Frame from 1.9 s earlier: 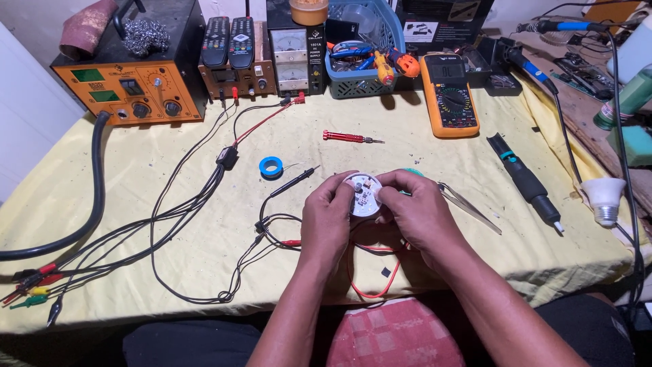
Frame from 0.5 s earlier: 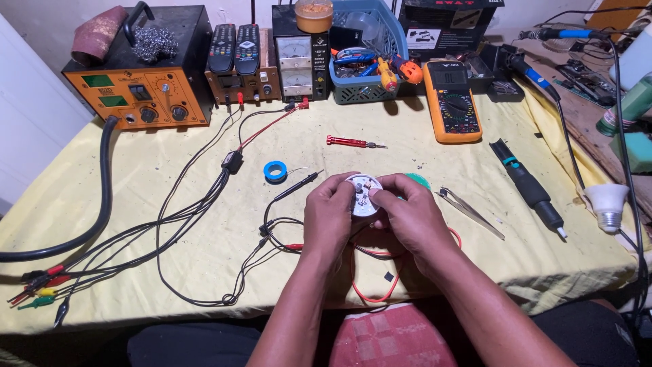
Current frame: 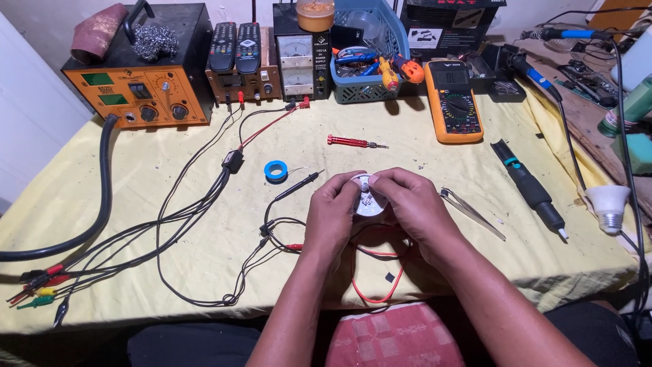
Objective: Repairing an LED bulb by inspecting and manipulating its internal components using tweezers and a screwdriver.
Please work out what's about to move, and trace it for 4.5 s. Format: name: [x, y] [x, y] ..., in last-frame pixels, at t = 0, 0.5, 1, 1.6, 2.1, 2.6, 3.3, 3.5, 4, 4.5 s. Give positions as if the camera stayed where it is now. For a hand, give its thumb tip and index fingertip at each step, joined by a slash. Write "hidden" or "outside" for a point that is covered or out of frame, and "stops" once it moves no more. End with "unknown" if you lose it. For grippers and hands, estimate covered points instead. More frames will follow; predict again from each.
white LED bulb body with exposed circuit board: [368, 197] [362, 187] [361, 183] [368, 183] [361, 182] [358, 179] [358, 180] [359, 179] [354, 177] [362, 181]
left hand: [359, 183]/[369, 173] [358, 175]/[370, 170] [356, 174]/[370, 165] [359, 177]/[372, 177] [349, 171]/[365, 161] [346, 172]/[359, 159] [341, 180]/[351, 176] [343, 178]/[354, 176] [340, 176]/[347, 173] [348, 178]/[354, 176]
right hand: [371, 181]/[365, 182] [369, 177]/[361, 177] [368, 181]/[360, 173] [370, 186]/[366, 171] [364, 184]/[358, 172] [361, 181]/[357, 167] [363, 182]/[357, 171] [363, 180]/[359, 170] [358, 181]/[355, 170] [364, 185]/[360, 172]

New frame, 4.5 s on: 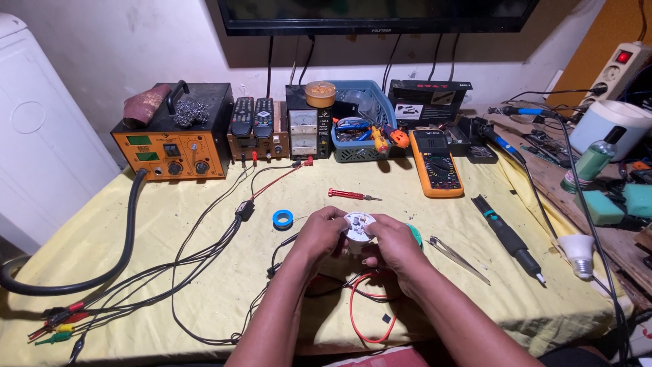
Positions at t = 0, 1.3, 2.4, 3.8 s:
left hand: [347, 225]/[352, 223] [346, 225]/[352, 218] [366, 253]/[354, 219] [365, 252]/[360, 218]
right hand: [361, 230]/[357, 219] [363, 228]/[360, 220] [425, 220]/[416, 212] [372, 206]/[366, 205]

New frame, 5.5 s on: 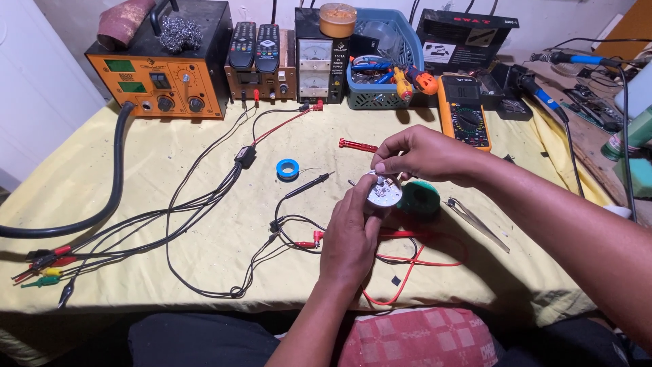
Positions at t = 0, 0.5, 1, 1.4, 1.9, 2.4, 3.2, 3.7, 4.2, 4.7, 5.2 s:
orange-handled screwdriver: [404, 215] [404, 215] [404, 215] [404, 215] [406, 199] [407, 185] [433, 123] [426, 127] [419, 128] [415, 130] [408, 126]
right hand: [377, 171]/[375, 172] [381, 171]/[380, 170] [377, 171]/[377, 175] [381, 170]/[376, 173] [401, 212]/[402, 210] [414, 193]/[416, 190] [444, 104]/[448, 83] [434, 109]/[437, 88] [420, 112]/[428, 65] [412, 104]/[405, 76] [414, 98]/[398, 73]

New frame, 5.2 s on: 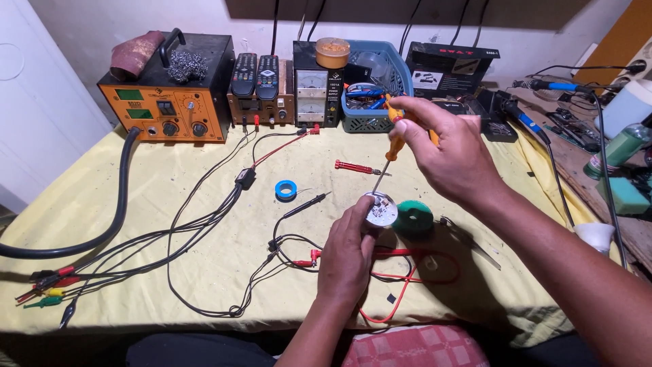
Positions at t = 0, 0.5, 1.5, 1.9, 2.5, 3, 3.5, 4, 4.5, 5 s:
right hand: [402, 125]/[387, 103] [399, 116]/[385, 109] [408, 119]/[390, 109] [410, 126]/[386, 103] [390, 122]/[383, 103] [396, 121]/[389, 111] [393, 130]/[394, 124] [393, 128]/[392, 122] [389, 126]/[391, 124] [398, 128]/[389, 127]

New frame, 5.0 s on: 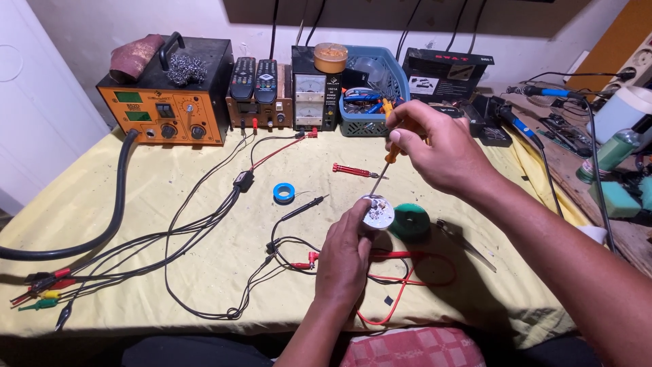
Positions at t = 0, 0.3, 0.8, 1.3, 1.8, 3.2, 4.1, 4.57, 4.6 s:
orange-handled screwdriver: [392, 155] [394, 155] [392, 155] [387, 156] [396, 144] [429, 190] [416, 209] [413, 217] [412, 217]
left hand: [362, 242]/[368, 202] [365, 242]/[370, 203] [362, 241]/[368, 202] [361, 242]/[367, 202] [361, 243]/[366, 202] [365, 242]/[353, 190] [363, 240]/[357, 194] stops
right hand: [396, 132]/[387, 131] [389, 129]/[387, 129] [383, 133]/[393, 133] [388, 137]/[384, 135] [404, 121]/[399, 98] [418, 201]/[420, 201] [396, 212]/[391, 212] [396, 220]/[393, 215] [395, 220]/[393, 216]

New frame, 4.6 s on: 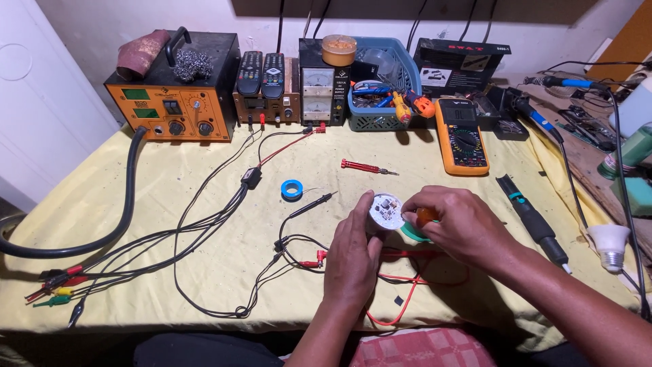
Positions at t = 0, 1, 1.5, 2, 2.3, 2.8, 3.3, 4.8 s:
orange-handled screwdriver: [425, 216] [431, 206] [430, 203] [423, 207] [423, 207] [425, 209] [474, 180] [448, 188]
right hand: [407, 219]/[404, 214] [413, 216]/[408, 218] [412, 219]/[415, 223] [403, 217]/[418, 224] [401, 221]/[415, 224] [404, 216]/[410, 218] [447, 160]/[443, 170] [457, 168]/[454, 167]

